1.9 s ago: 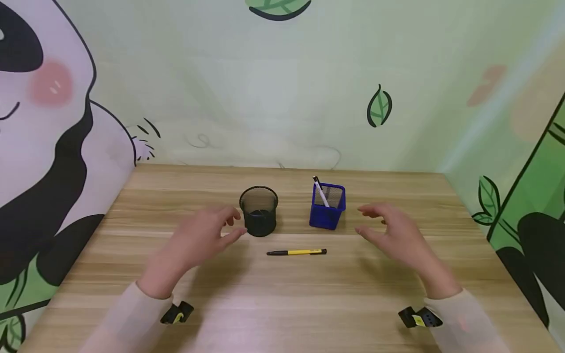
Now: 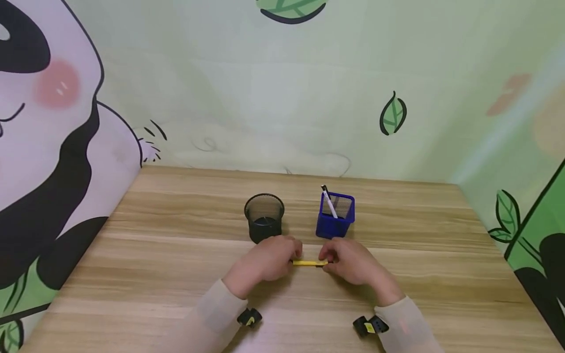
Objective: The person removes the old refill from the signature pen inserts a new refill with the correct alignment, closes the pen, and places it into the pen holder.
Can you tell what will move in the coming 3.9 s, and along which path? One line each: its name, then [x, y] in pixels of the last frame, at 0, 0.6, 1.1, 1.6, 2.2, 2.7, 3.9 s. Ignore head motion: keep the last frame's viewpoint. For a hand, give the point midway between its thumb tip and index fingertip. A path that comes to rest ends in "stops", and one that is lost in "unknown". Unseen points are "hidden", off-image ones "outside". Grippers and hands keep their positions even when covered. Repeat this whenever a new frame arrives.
yellow and black pen: [305, 263] [310, 257] [312, 250] [315, 246] [319, 239] [321, 235] [323, 234]
left hand: [290, 254] [294, 251] [301, 247] [304, 244] [306, 237] stops
right hand: [317, 257] [320, 254] [321, 248] [323, 244] [327, 238] [329, 235] [331, 234]

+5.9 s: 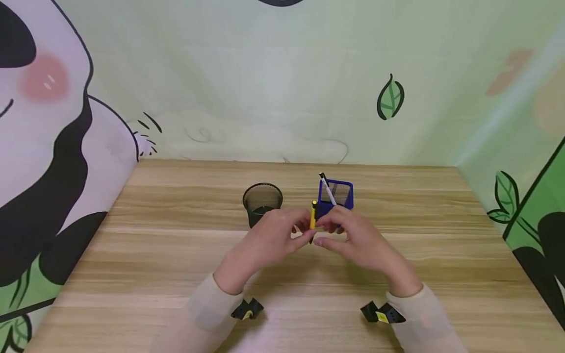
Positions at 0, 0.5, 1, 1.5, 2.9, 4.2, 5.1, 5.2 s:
left hand: [309, 227] [309, 224] [308, 219] [303, 219] [300, 218] stops
right hand: [310, 231] [310, 230] [318, 227] [324, 223] [327, 220] [329, 219] stops

